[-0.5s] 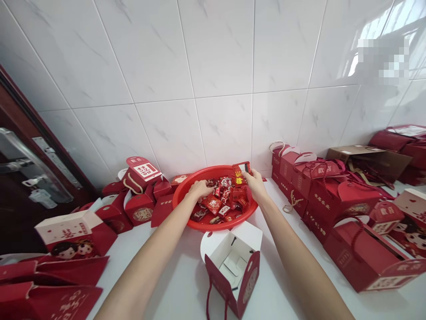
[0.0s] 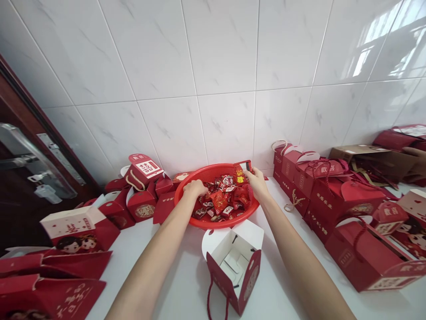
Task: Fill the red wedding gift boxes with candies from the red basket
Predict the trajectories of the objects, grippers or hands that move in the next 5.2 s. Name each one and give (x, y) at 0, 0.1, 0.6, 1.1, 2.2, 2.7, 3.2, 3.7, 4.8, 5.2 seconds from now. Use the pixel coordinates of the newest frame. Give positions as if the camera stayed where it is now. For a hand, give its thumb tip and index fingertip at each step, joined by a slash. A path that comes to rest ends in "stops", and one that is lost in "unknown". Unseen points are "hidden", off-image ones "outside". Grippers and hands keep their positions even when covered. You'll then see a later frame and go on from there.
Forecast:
left hand: (214, 190)/(211, 190) (213, 195)/(209, 193) (217, 209)/(219, 202) (221, 182)/(223, 180) (215, 190)/(221, 189) (222, 207)/(228, 194) (213, 193)/(219, 189) (218, 181)/(220, 174) (225, 202)/(233, 205) (222, 209)/(231, 199)

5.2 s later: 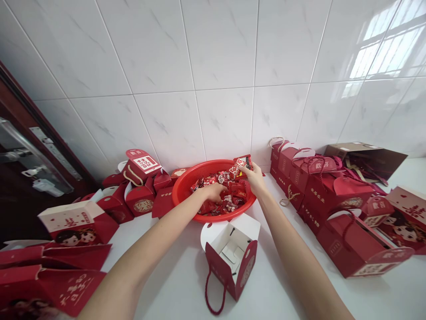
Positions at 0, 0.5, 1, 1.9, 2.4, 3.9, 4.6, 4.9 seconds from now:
red gift box with rope handles: (231, 256) (231, 256) (231, 256) (231, 256) (234, 259) (242, 276) (259, 282) (257, 281)
handful of red and yellow wrapped candies: (242, 165) (243, 165) (243, 165) (244, 164) (237, 193) hidden hidden hidden
left hand: (219, 204)/(229, 194) (218, 195)/(227, 192) (228, 201)/(235, 185) (225, 184)/(229, 173) (217, 239)/(215, 235) (220, 266)/(218, 237) (264, 285)/(247, 265) (251, 284)/(248, 259)
right hand: (238, 165)/(242, 165) (238, 166)/(242, 166) (238, 166)/(242, 166) (240, 168)/(241, 159) (230, 192)/(233, 190) (229, 287)/(235, 264) (246, 244)/(249, 230) (246, 241)/(243, 226)

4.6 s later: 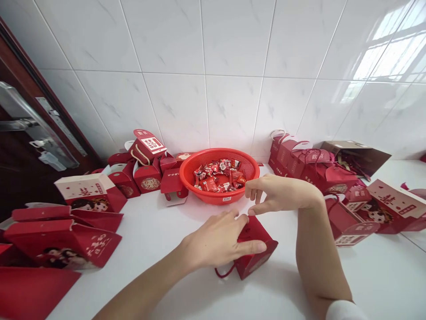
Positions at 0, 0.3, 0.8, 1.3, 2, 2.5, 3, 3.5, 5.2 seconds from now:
red gift box with rope handles: (254, 247) (251, 248) (242, 241) (241, 240) (244, 226) (245, 226) (326, 223) (409, 221) (372, 214)
left hand: (262, 241)/(246, 232) (250, 243)/(247, 228) (242, 236)/(243, 217) (239, 235)/(239, 216) (240, 203)/(243, 184) (245, 208)/(247, 179) (226, 183)/(224, 180) (228, 186)/(226, 187) (176, 188)/(176, 178)
right hand: (249, 212)/(251, 203) (249, 211)/(246, 201) (254, 231)/(242, 210) (257, 223)/(237, 204) (255, 199)/(257, 198) (251, 186)/(255, 199) unknown

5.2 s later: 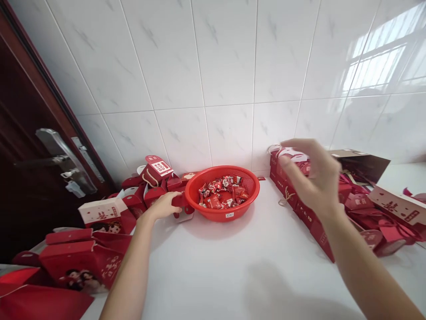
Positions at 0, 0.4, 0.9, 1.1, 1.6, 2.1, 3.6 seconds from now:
red gift box with rounded flaps: (182, 204) (175, 212) (224, 237) (226, 239) (223, 255) (231, 251) (235, 242)
left hand: (183, 206)/(183, 197) (174, 185)/(172, 191) (224, 209)/(222, 219) (226, 218)/(224, 218) (199, 257)/(210, 230) (215, 257)/(209, 243) (222, 256)/(218, 249)
right hand: (284, 157)/(283, 146) (214, 195)/(207, 186) (228, 239)/(244, 239) (237, 235)/(245, 235) (245, 241)/(248, 233) (243, 237)/(249, 225) (250, 233)/(259, 228)

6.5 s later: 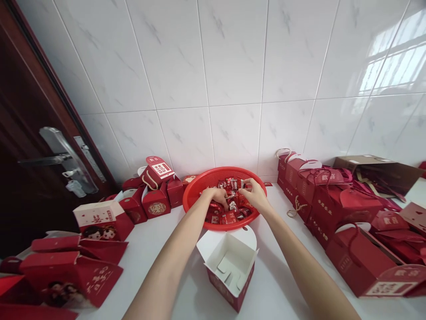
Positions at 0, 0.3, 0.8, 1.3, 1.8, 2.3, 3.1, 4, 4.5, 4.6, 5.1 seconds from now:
left hand: (232, 200)/(229, 197) (241, 188)/(233, 190) (241, 199)/(234, 199) (226, 217)/(227, 208) (231, 193)/(225, 195) (239, 185)/(236, 186) (221, 206)/(219, 203) (218, 206)/(216, 202) (217, 208)/(217, 201) (218, 203)/(218, 200) (221, 192)/(224, 188)
right hand: (241, 189)/(242, 184) (239, 190)/(240, 184) (237, 190)/(241, 190) (240, 192)/(243, 190) (240, 195)/(239, 192) (238, 185)/(242, 187) stops

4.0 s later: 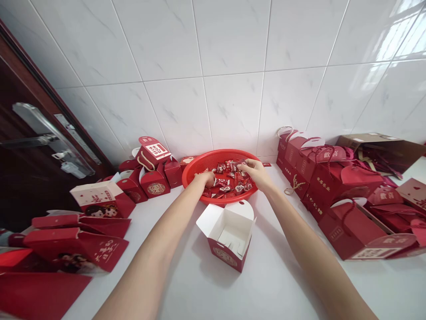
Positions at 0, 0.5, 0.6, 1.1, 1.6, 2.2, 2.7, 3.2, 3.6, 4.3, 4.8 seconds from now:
handful of red and white wrapped candies: (239, 167) (240, 166) (240, 166) (242, 165) (242, 165) (245, 159) stops
left hand: (215, 185)/(213, 182) (214, 187)/(215, 180) (215, 183)/(215, 180) (218, 172)/(222, 168) (227, 193)/(233, 189) (241, 157)/(240, 155) (240, 193)/(239, 188) (235, 157)/(235, 158) (242, 159)/(242, 157) (225, 189)/(230, 185) (222, 186)/(228, 180)
right hand: (237, 165)/(242, 169) (237, 166)/(243, 169) (237, 166)/(243, 169) (237, 161)/(242, 166) (237, 161)/(246, 167) (241, 159)/(241, 158) (246, 157)/(249, 158) stops

